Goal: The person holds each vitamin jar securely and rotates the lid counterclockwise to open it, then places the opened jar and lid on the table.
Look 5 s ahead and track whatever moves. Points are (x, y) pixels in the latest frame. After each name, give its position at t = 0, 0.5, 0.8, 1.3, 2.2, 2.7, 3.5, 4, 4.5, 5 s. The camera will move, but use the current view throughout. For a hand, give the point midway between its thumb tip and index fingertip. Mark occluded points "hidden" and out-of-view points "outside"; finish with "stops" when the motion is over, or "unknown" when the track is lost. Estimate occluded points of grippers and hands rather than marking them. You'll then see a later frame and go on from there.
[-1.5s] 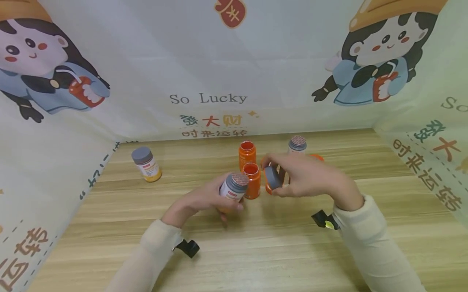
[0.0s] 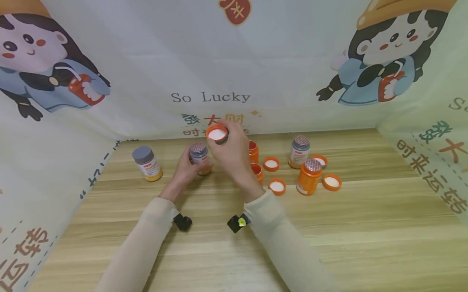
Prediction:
grey lid with orange rim: (217, 134) (218, 164) (219, 168) (216, 167) (219, 168) stops
white-labelled vitamin jar without seal: (150, 169) (150, 169) (150, 169) (150, 169) (151, 169) (152, 170) (185, 186) (225, 206) (246, 209) (249, 208)
grey lid with orange rim: (143, 154) (143, 154) (143, 154) (143, 154) (143, 155) (145, 155) (188, 169) (234, 189) (255, 193) (257, 193)
left hand: (201, 152) (198, 156) (193, 159) (177, 154) (149, 155) (151, 161) (188, 175) (231, 198) (253, 201) (254, 204)
right hand: (211, 134) (213, 161) (214, 168) (213, 169) (192, 188) (226, 194) (247, 174) (241, 181) (244, 195) (250, 195)

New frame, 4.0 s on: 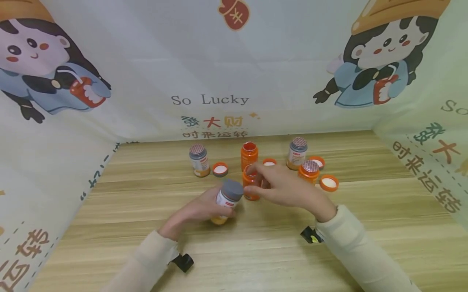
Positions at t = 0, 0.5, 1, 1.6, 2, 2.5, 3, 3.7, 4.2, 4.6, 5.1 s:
white-labelled vitamin jar without seal: (224, 207) (245, 210) (248, 209) (245, 208) (244, 208) (244, 208) (244, 209) stops
grey lid with orange rim: (233, 190) (253, 193) (256, 193) (253, 194) (252, 193) (252, 194) (253, 196) (256, 197) stops
left hand: (230, 199) (251, 202) (253, 204) (249, 205) (248, 205) (248, 207) (250, 208) stops
right hand: (240, 181) (243, 195) (249, 195) (245, 198) (243, 197) (243, 198) (245, 201) (248, 197) stops

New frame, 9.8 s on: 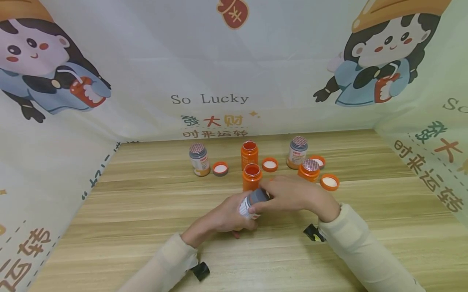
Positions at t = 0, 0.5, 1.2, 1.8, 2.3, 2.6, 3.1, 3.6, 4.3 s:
white-labelled vitamin jar without seal: (248, 210) (248, 210) (248, 210) (248, 210) (248, 210) (248, 210) (248, 208) (224, 199) (198, 185)
grey lid with orange rim: (259, 197) (259, 197) (259, 198) (261, 199) (261, 200) (263, 199) (266, 193) (267, 187) (249, 183)
left hand: (251, 211) (250, 211) (251, 211) (252, 211) (251, 211) (251, 210) (250, 210) (230, 199) (207, 183)
right hand: (250, 200) (250, 199) (250, 198) (249, 199) (249, 199) (250, 198) (254, 192) (254, 187) (237, 181)

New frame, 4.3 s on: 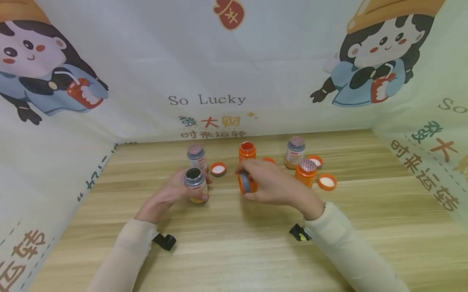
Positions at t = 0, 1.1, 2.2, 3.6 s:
white-labelled vitamin jar without seal: (196, 186) (194, 187) (194, 188) (191, 177)
grey lid with orange rim: (246, 183) (212, 189) (214, 191) (218, 190)
left hand: (204, 184) (200, 187) (200, 187) (202, 199)
right hand: (234, 181) (210, 187) (212, 182) (232, 175)

